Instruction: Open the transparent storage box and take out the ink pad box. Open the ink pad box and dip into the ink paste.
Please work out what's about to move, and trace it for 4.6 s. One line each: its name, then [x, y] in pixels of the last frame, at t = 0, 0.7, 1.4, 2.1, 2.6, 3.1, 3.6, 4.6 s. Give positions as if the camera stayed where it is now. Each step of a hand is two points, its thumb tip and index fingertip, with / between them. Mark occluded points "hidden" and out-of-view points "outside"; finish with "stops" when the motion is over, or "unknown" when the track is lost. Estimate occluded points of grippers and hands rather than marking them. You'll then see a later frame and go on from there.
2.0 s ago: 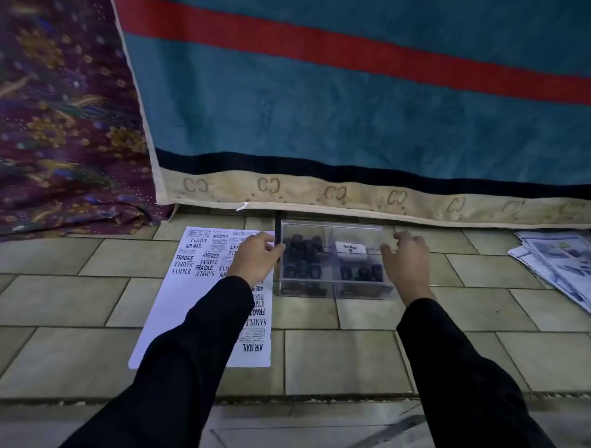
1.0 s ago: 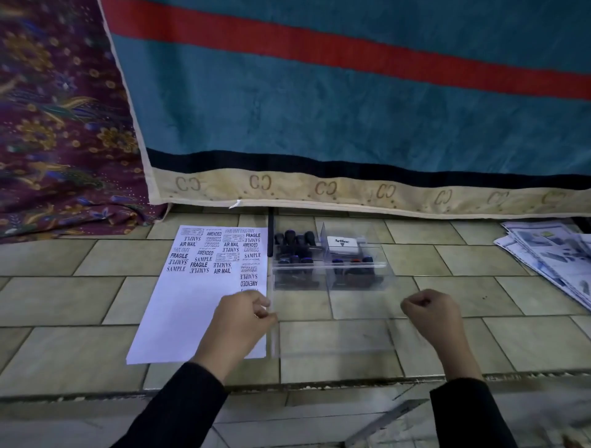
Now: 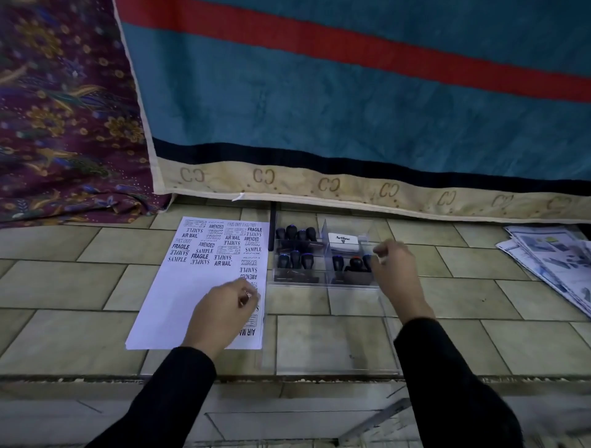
white-lidded ink pad box: [344, 242] [342, 242] [323, 244] [292, 315] [292, 315] [287, 310] stops
left hand: [257, 295]/[257, 297] [242, 296]/[246, 286] [244, 291]/[246, 283] [285, 331]/[279, 291] [286, 332]/[278, 297] [286, 337]/[268, 270] [288, 337]/[270, 271] [289, 344]/[272, 274]
right hand: [374, 256]/[375, 252] [341, 236]/[352, 228] [334, 238]/[339, 227] [300, 306]/[304, 300] [293, 321]/[297, 300] [308, 281]/[309, 281] [316, 269]/[311, 274] [317, 229]/[315, 216]

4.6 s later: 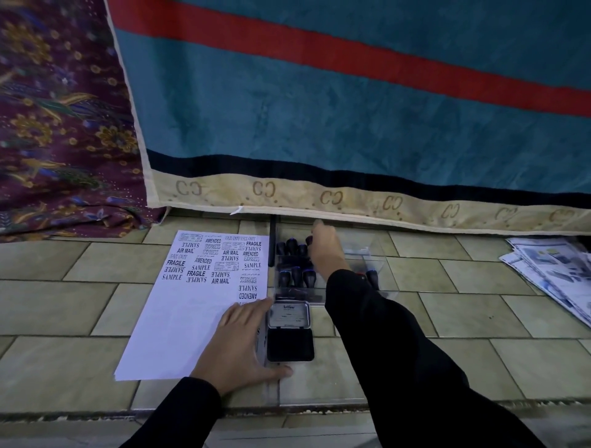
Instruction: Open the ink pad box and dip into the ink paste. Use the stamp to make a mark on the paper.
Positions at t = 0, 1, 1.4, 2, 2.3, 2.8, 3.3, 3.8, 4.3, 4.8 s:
black stamp with stickered indigo cap: [310, 245] [296, 325] [294, 330] [293, 339] [293, 335] [272, 295] [219, 275] [217, 274] [218, 281] [319, 213]
left hand: [293, 372]/[274, 293] [247, 301]/[258, 295] [282, 353]/[274, 306] [287, 361]/[273, 306] [287, 352]/[273, 305] [167, 302]/[155, 286] stops
right hand: [319, 243]/[317, 230] [290, 331]/[287, 312] [286, 331]/[286, 307] [286, 339]/[292, 333] [286, 332]/[291, 326] [271, 299]/[272, 283] [221, 272]/[220, 264] [221, 269]/[219, 267] [224, 278]/[220, 276] [319, 213]/[326, 203]

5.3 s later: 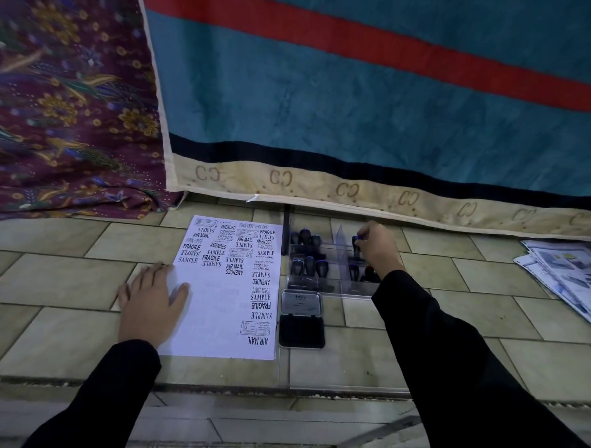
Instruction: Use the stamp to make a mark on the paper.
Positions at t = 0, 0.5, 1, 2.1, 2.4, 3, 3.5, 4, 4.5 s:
black stamp with purple cap: [316, 243] [316, 243] [311, 243] [319, 232] [315, 276] [306, 321] [306, 323] [293, 293] [241, 266]
left hand: [184, 287]/[170, 270] [181, 285]/[170, 269] [186, 298]/[180, 272] [290, 329]/[278, 278] [296, 345]/[281, 286] [296, 350]/[285, 293] [293, 326]/[286, 292] [197, 281]/[200, 264] [196, 286]/[193, 270]
right hand: [360, 241]/[361, 236] [350, 223]/[339, 220] [312, 232]/[308, 232] [319, 232]/[322, 219] [308, 278]/[312, 263] [298, 320]/[301, 308] [298, 321]/[302, 316] [286, 294]/[290, 281] [240, 264]/[241, 251]

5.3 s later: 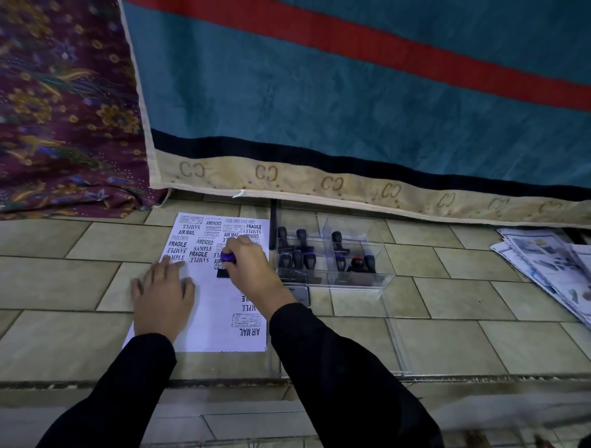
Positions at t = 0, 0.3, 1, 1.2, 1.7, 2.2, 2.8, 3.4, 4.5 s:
black stamp with purple cap: [226, 263] [226, 265] [359, 230] [357, 235] [355, 237] stops
black stamp with blue cap: [302, 238] [302, 238] [302, 238] [302, 238] [302, 238] [302, 234] [309, 234] [296, 308] [293, 308]
left hand: [186, 282]/[181, 267] [185, 283]/[180, 268] [185, 283]/[180, 268] [186, 283]/[181, 269] [188, 282]/[181, 270] [186, 281]/[175, 278] [255, 300]/[246, 275] [288, 342]/[275, 288] [288, 339]/[275, 290]
right hand: [232, 260]/[229, 255] [229, 265]/[228, 259] [362, 224]/[365, 217] [360, 230]/[360, 224] [342, 215]/[336, 212] [303, 228]/[304, 232] [304, 233]/[309, 223] [289, 308]/[293, 297] [287, 307]/[291, 301]

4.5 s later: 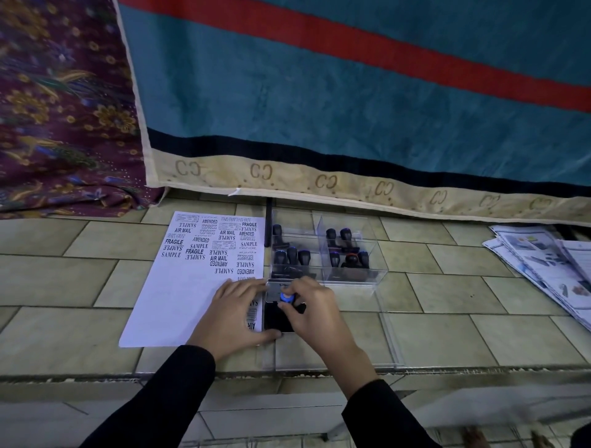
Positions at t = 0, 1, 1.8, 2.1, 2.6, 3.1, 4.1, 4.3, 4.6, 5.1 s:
black stamp with blue cap: [286, 301] [230, 260] [222, 270] [223, 268] [302, 208] [352, 226] stops
black stamp with violet cap: [277, 233] [277, 233] [277, 233] [277, 233] [277, 233] [277, 233] [277, 229] [282, 224] [291, 220] [291, 297]
left hand: [282, 333]/[270, 286] [187, 278]/[189, 262] [188, 278]/[188, 261] [188, 279]/[188, 261] [188, 280]/[187, 264] [188, 280]/[186, 262] [204, 280]/[190, 256] [204, 281]/[190, 258] [221, 280]/[211, 258] [279, 335]/[270, 279]
right hand: [281, 301]/[285, 295] [229, 259]/[233, 254] [224, 268]/[225, 265] [225, 268]/[224, 263] [302, 208]/[309, 198] [354, 223]/[355, 220] [281, 224]/[280, 225] [284, 222]/[282, 221] [291, 222]/[291, 211] [284, 299]/[285, 286]

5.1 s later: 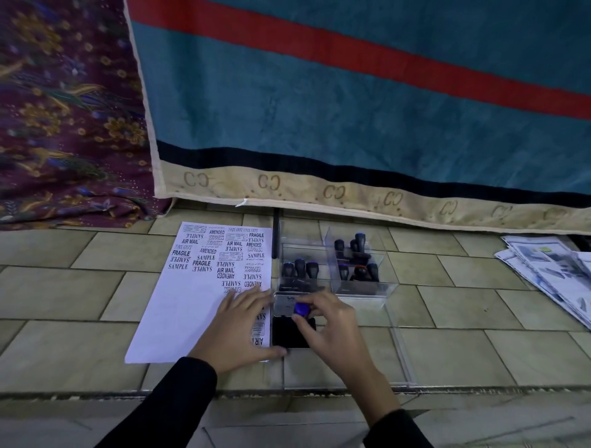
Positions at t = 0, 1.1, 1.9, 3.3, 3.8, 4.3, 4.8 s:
black stamp with violet cap: [301, 313] [295, 310] [231, 282] [354, 227] [350, 241] [357, 246] hidden
black stamp with purple cap: [312, 270] [312, 270] [312, 270] [312, 270] [312, 270] [311, 266] [319, 259]
left hand: [288, 352]/[278, 293] [207, 284]/[206, 269] [189, 291]/[186, 273] [189, 292]/[186, 275] [190, 291]/[188, 274] [190, 299]/[185, 285] [223, 296]/[213, 273]
right hand: [293, 314]/[294, 301] [286, 310]/[291, 299] [224, 282]/[230, 272] [352, 223]/[355, 220] [340, 235]/[343, 230] [310, 260]/[315, 255] [320, 251]/[319, 236]

